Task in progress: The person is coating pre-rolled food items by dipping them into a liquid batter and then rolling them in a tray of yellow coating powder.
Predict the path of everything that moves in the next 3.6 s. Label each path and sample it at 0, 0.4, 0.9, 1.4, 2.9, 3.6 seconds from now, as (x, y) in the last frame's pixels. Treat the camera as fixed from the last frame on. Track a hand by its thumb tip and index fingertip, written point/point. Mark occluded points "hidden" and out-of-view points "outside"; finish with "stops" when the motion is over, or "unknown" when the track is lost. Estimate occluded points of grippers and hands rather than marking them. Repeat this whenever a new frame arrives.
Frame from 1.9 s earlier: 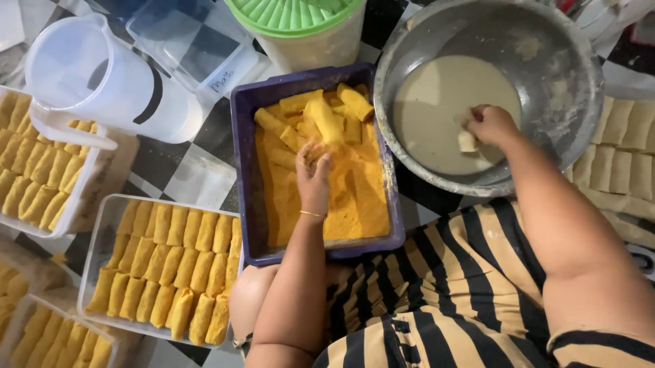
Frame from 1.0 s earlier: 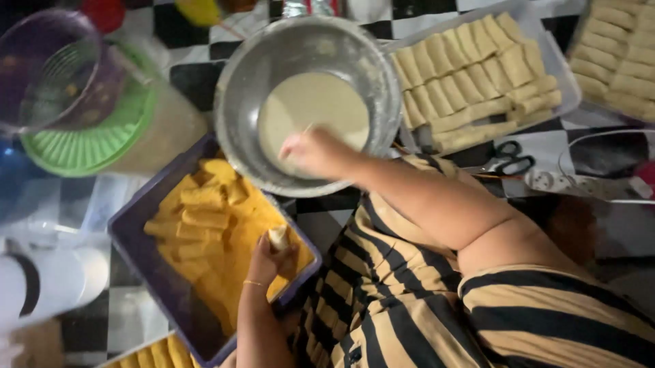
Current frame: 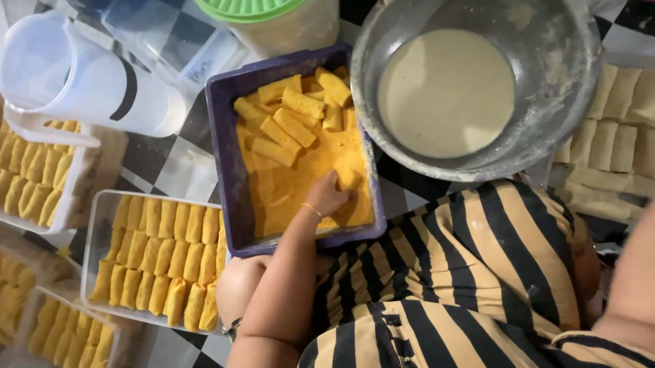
filled pastry roll: (347, 179) (330, 155) (294, 95) stops
filled pastry roll: hidden (458, 111) (447, 96) (358, 179) (351, 156) (253, 130)
filled pastry roll: hidden hidden hidden hidden (514, 51) (474, 77)
left hand: (353, 193)/(340, 182) (338, 166)/(324, 147) (350, 187)/(338, 167) (326, 173)/(331, 174) (359, 172)/(352, 150) (358, 167)/(348, 146)
right hand: (605, 87)/(620, 73) (462, 116)/(464, 104) (451, 74)/(438, 78) (362, 158)/(353, 153) (530, 43)/(528, 44) (466, 47)/(463, 53)

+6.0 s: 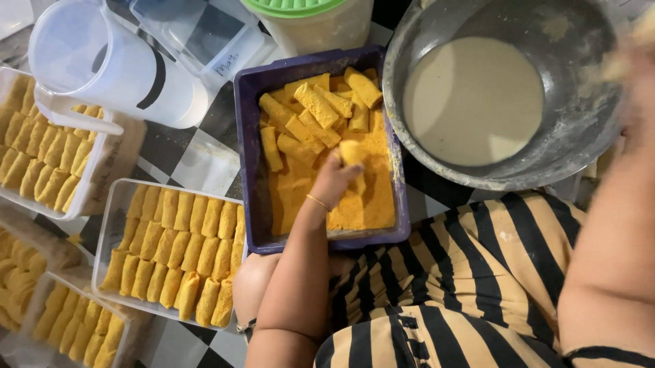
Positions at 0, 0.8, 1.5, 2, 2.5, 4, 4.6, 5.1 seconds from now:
filled pastry roll: (352, 155) (283, 121) stops
filled pastry roll: (612, 67) (505, 77) (352, 174) (372, 177) (386, 180) (292, 97) stops
filled pastry roll: hidden hidden hidden hidden (638, 61) (340, 168) (344, 181) (344, 175)
filled pastry roll: hidden hidden hidden hidden hidden hidden (607, 130) (544, 41)
left hand: (361, 164)/(354, 149) (369, 205)/(354, 181) (362, 187)/(351, 167) (366, 154)/(365, 158) (380, 193)/(376, 184) (359, 175)/(355, 162) (376, 198)/(356, 161) (375, 187)/(353, 183)
right hand: (583, 54)/(593, 48) (486, 83)/(497, 50) (619, 23)/(608, 13) unknown

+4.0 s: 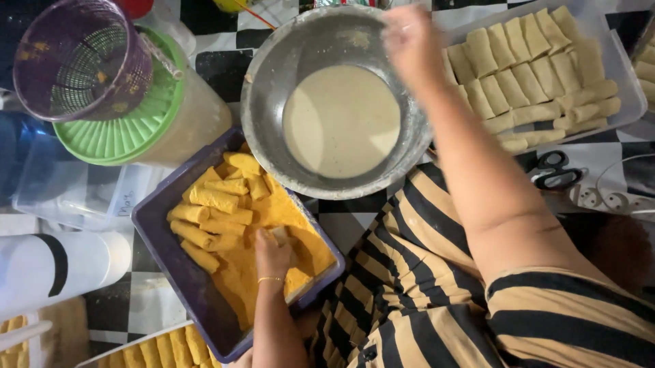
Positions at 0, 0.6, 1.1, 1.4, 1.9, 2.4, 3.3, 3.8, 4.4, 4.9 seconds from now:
filled pastry roll: (277, 237) (287, 246) (285, 240) (255, 238) (207, 227) stops
filled pastry roll: hidden (462, 83) (357, 60) (334, 120) (341, 107) (295, 229) (312, 218) (310, 230) (237, 180) (237, 180)
filled pastry roll: hidden hidden hidden hidden hidden hidden hidden (386, 73) (358, 107) (307, 242)
left hand: (283, 244)/(274, 235) (305, 257)/(274, 232) (303, 245)/(285, 251) (264, 239)/(253, 236) (318, 242)/(294, 230) (287, 226)/(296, 232) (296, 217)/(298, 211) (312, 245)/(307, 232) (283, 232)/(274, 222) (281, 239)/(287, 229)
right hand: (392, 34)/(387, 16) (466, 61)/(480, 47) (364, 66)/(367, 59) (337, 127)/(339, 121) (318, 116)/(329, 93) (277, 205)/(273, 205) unknown

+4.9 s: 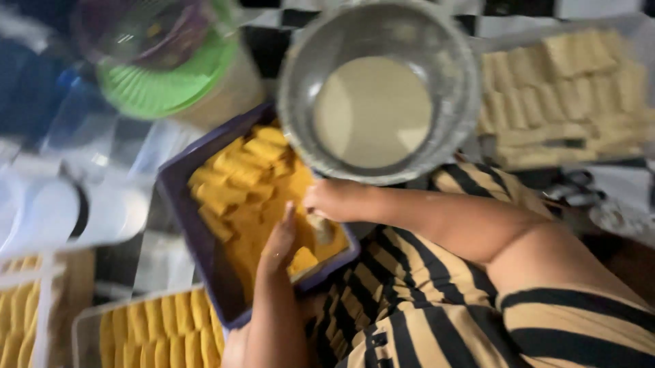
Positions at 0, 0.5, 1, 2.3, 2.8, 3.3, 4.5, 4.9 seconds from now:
filled pastry roll: (320, 227) (314, 224) (316, 223) (255, 249) (256, 259) stops
filled pastry roll: hidden (517, 111) (510, 121) (375, 114) (345, 123) (307, 219) (317, 226) (247, 225)
filled pastry roll: hidden hidden hidden hidden hidden hidden (396, 105) (371, 126)
left hand: (294, 220)/(301, 213) (296, 206)/(288, 210) (287, 207)/(300, 202) (282, 239)/(267, 238) (329, 238)/(308, 231) (322, 225)/(311, 216) (320, 237)/(313, 227) (286, 224)/(266, 212)
right hand: (316, 213)/(308, 213) (517, 94)/(524, 95) (505, 110)/(528, 106) (364, 107)/(361, 106) (340, 125)/(336, 99) (349, 121)/(344, 114) (400, 106)/(405, 96) (367, 125)/(368, 117)

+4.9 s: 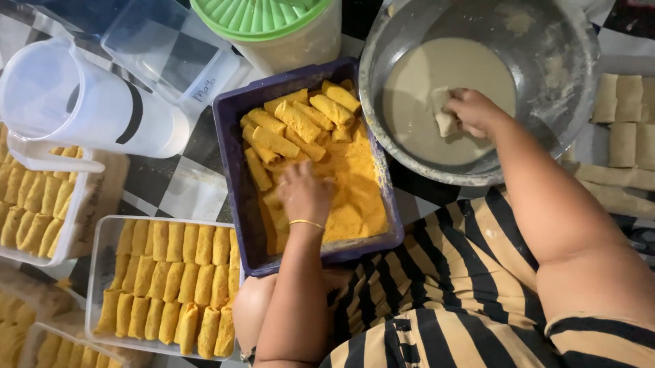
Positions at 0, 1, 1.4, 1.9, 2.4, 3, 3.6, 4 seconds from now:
filled pastry roll: (292, 176) (290, 189) stops
filled pastry roll: (444, 111) (369, 178) (342, 184) (363, 191) (357, 181) (314, 123) (321, 110) (321, 110)
filled pastry roll: hidden hidden hidden hidden hidden (459, 108) (426, 103) (360, 185)
left hand: (329, 187)/(312, 169) (346, 186)/(346, 187) (352, 196)/(343, 181) (346, 170)/(351, 169) (356, 203)/(360, 178) (314, 152)/(298, 133) (359, 216)/(344, 203) (345, 169)/(344, 189)
right hand: (442, 109)/(444, 100) (382, 174)/(374, 165) (552, 60)/(552, 50) (612, 148)/(642, 145) (633, 57)/(635, 61) (463, 116)/(464, 102) (421, 133)/(417, 83) (383, 151)/(373, 150)

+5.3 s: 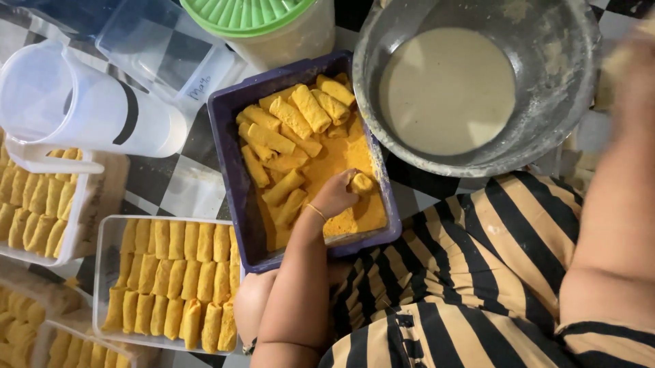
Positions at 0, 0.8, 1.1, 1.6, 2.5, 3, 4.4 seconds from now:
filled pastry roll: (360, 183) (272, 180) stops
filled pastry roll: hidden (453, 87) (438, 81) (357, 183) (360, 177) (358, 178) (305, 99)
filled pastry roll: hidden hidden hidden hidden hidden (551, 38) (354, 174)
left hand: (356, 201)/(361, 179) (359, 186)/(353, 161) (358, 210)/(345, 202) (357, 180)/(349, 175) (348, 156)/(349, 157) (365, 191)/(356, 178) (350, 160)/(343, 167)

